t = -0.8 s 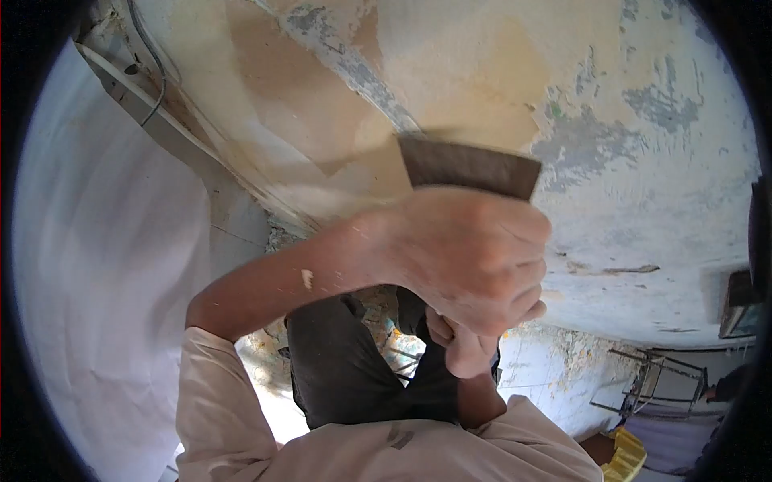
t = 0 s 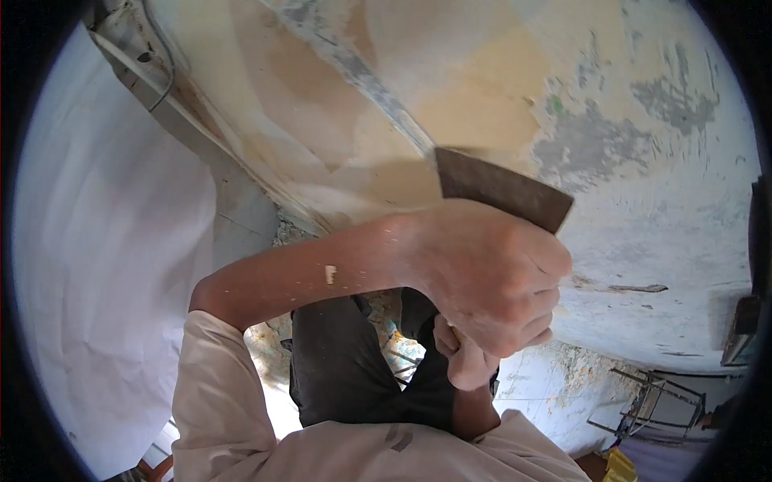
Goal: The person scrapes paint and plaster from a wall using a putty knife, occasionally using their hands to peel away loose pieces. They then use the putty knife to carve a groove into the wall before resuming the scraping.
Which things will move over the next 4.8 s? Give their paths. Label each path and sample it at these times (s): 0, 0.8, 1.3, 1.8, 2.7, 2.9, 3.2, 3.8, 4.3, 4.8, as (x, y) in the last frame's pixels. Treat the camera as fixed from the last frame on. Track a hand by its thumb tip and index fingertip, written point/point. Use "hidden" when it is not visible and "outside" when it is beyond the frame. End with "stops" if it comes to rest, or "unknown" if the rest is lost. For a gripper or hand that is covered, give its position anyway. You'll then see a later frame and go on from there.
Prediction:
metal putty knife: (497, 196) (497, 201) (491, 182) (483, 164) (491, 182) (488, 173) (493, 188) (485, 186) (535, 306) (597, 355)
left hand: (514, 305)/(496, 297) (503, 298)/(490, 293) (511, 291)/(503, 288) (516, 288)/(508, 277) (536, 296)/(526, 287) (537, 293)/(526, 284) (533, 303)/(517, 298) (526, 301)/(511, 292) (513, 373)/(509, 366) (247, 336)/(250, 336)
right hand: (457, 317)/(446, 322) (456, 311)/(447, 311) (461, 305)/(451, 308) (465, 306)/(458, 298) (489, 305)/(478, 310) (486, 303)/(479, 305) (471, 310)/(464, 312) (473, 310)/(461, 310) (526, 354)/(508, 358) (582, 379)/(559, 386)

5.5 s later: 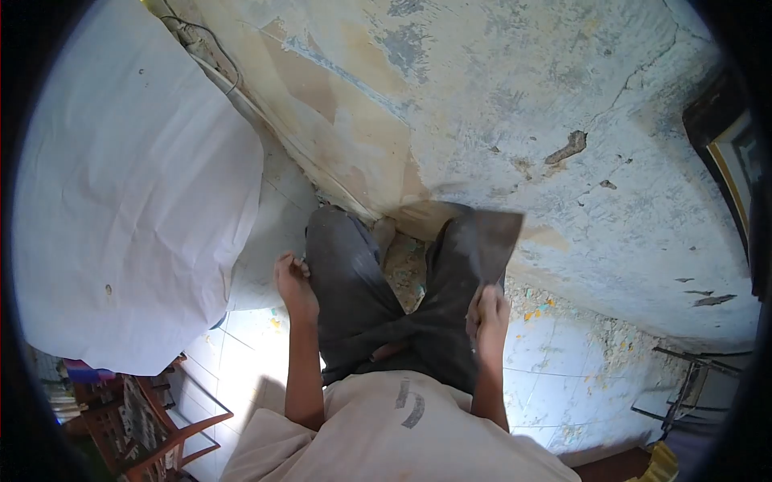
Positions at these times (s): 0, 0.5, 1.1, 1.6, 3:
metal putty knife: (492, 255) (421, 168) (425, 150) (424, 156) (424, 202)
left hand: (288, 255)/(292, 252) (397, 150)/(405, 172) (397, 125)/(396, 155) (398, 127)/(395, 158) (404, 185)/(408, 200)
right hand: (490, 282)/(478, 301) (429, 198)/(410, 216) (427, 182)/(410, 198) (427, 189)/(409, 206) (424, 231)/(414, 245)

